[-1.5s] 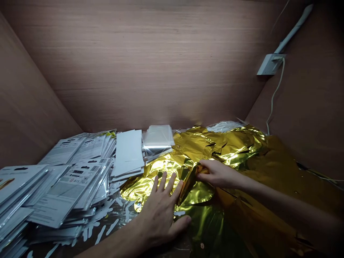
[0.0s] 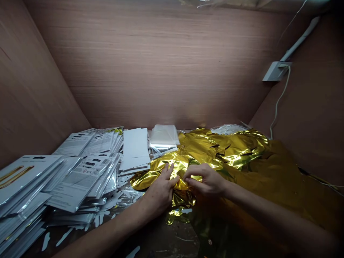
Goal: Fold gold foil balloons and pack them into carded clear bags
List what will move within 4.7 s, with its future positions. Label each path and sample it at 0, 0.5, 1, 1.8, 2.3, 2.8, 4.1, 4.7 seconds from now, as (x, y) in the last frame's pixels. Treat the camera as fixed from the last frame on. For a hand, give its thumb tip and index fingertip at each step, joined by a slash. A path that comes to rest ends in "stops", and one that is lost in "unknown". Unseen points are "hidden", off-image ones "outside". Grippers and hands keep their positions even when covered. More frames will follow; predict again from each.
gold foil balloon: (181, 188) (180, 193) (181, 194) (175, 190) (177, 191) (186, 192) (193, 198) (188, 185)
left hand: (169, 187)/(183, 178) (167, 192)/(181, 178) (165, 191)/(181, 177) (173, 172)/(167, 166) (187, 206)/(168, 178) (174, 208)/(183, 180) (192, 235)/(210, 214) (133, 172)/(135, 176)
right hand: (185, 184)/(183, 187) (189, 200)/(184, 201) (187, 190)/(185, 194) (186, 199)/(178, 191) (186, 199)/(181, 194) (193, 196)/(192, 190) (187, 187)/(184, 182) (186, 170)/(185, 166)

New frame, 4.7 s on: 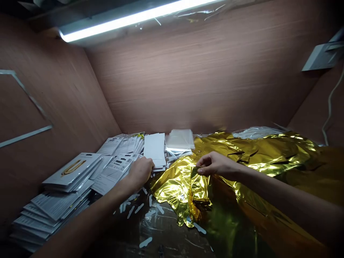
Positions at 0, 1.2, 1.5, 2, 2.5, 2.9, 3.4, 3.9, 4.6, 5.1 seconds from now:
gold foil balloon: (200, 188) (211, 194) (213, 193) (222, 193) (207, 209) (206, 218) (205, 218) (203, 216) (204, 217) (202, 213)
white folding printed card: (154, 149) (153, 149) (145, 132) (168, 148) (198, 196) (198, 192) (199, 198) (197, 194) (199, 189) (200, 190)
left hand: (150, 171)/(151, 175) (147, 161)/(149, 167) (143, 133)/(142, 136) (164, 182)/(163, 188) (216, 246)/(195, 237) (207, 225)/(210, 213) (202, 223)/(209, 220) (201, 224)/(209, 217) (203, 241)/(207, 212) (202, 231)/(208, 207)
right hand: (198, 173)/(198, 169) (209, 180)/(209, 176) (211, 179)/(210, 175) (219, 175)/(218, 171) (203, 189)/(203, 185) (201, 199)/(196, 200) (205, 185)/(204, 169) (205, 186)/(203, 171) (208, 181)/(210, 186) (206, 182)/(208, 189)

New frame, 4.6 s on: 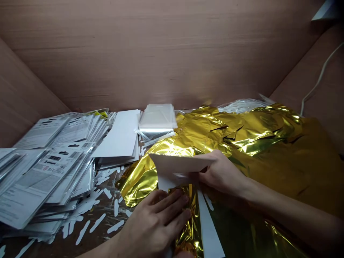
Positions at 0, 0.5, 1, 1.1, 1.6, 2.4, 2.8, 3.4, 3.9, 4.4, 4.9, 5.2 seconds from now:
white folding printed card: (182, 179) (182, 180) (189, 219) (189, 218) (186, 221) (166, 168) (167, 173) (164, 182) (164, 188) (163, 187) (165, 191) (165, 187)
clear plastic bag: hidden hidden hidden hidden hidden hidden hidden hidden hidden hidden (143, 122) (140, 104)
left hand: (189, 253)/(193, 212) (188, 245)/(194, 208) (184, 241)/(192, 231) (176, 238)/(181, 234) (173, 219)/(169, 180) (150, 161)/(154, 161) (145, 163)/(150, 157) (143, 174)/(149, 170) (142, 187)/(153, 178) (142, 134)/(133, 150) (140, 118)/(133, 116) (132, 104)/(128, 104)
right hand: (193, 172)/(196, 178) (191, 173)/(193, 179) (193, 201)/(198, 193) (191, 211)/(198, 192) (188, 215)/(188, 190) (181, 174)/(185, 195) (181, 176)/(191, 193) (178, 184)/(191, 200) (180, 185)/(191, 201) (181, 187)/(190, 198) (181, 188)/(192, 199) (181, 186)/(190, 197)

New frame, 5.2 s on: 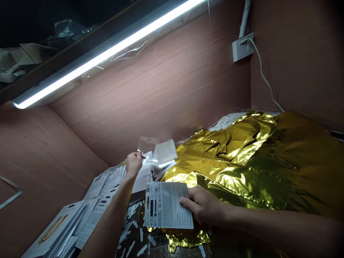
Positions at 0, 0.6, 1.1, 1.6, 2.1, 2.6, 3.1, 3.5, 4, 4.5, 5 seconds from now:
white folding printed card: (168, 205) (168, 198) (167, 219) (168, 204) (169, 195) (172, 187) (173, 187) (176, 187) (176, 185) (175, 183) (159, 180)
clear plastic bag: (149, 149) (141, 165) (134, 169) (139, 174) (142, 172) (144, 174) (147, 173) (148, 174) (151, 172) (154, 172) (156, 179)
left hand: (144, 152)/(142, 152) (141, 163)/(139, 161) (134, 173)/(130, 171) (138, 176)/(135, 171) (145, 179)/(142, 174) (145, 179)/(149, 176) (152, 189)/(149, 178) (150, 184)/(154, 178) (150, 184)/(155, 179) (158, 187)/(163, 184) (147, 179)/(147, 175)
right hand: (180, 203)/(189, 212) (178, 197)/(187, 208) (178, 207)/(192, 218) (177, 199)/(187, 213) (178, 192)/(188, 208) (182, 186)/(191, 205) (180, 188)/(184, 204) (180, 189)/(187, 205) (182, 186)/(188, 201) (181, 186)/(187, 204) (170, 184)/(181, 193)

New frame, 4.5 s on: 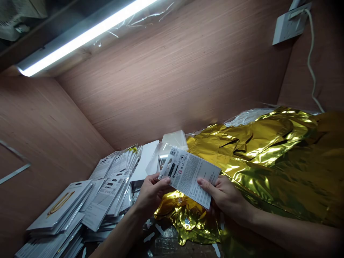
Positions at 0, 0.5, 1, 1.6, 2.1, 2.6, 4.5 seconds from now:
white folding printed card: (189, 176) (172, 170) (160, 171) (155, 172) (157, 173) (152, 172) (153, 172)
clear plastic bag: (167, 161) (169, 169) (159, 170) (155, 172) (157, 173) (152, 172) (153, 172)
left hand: (170, 177)/(174, 174) (158, 167)/(157, 163) (154, 167)/(156, 165) (159, 174)/(163, 170) (152, 172)/(159, 168) (156, 173)/(161, 168) unknown
right hand: (197, 180)/(200, 198) (188, 176)/(197, 187) (175, 177)/(186, 188) (170, 180)/(180, 193) (172, 181)/(181, 195) (169, 177)/(179, 192) (171, 179)/(180, 193)

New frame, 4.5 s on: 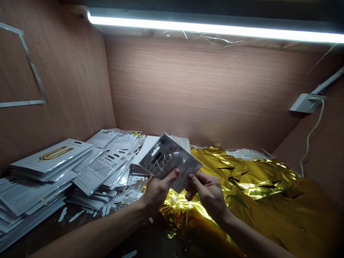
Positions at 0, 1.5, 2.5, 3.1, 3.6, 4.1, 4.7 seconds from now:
white folding printed card: (171, 162) (170, 160) (241, 245) (225, 225) (199, 183) (195, 181) (191, 178)
clear plastic bag: (171, 162) (172, 162) (242, 247) (225, 227) (201, 186) (198, 185) (192, 181)
thin white straw: hidden hidden hidden hidden hidden (249, 131) (235, 161)
right hand: (188, 174)/(188, 190) (189, 174)/(186, 180) (223, 149)/(217, 155) (246, 139)/(245, 140) (226, 144)/(228, 142) (242, 133)/(242, 135) (229, 165)/(234, 161)

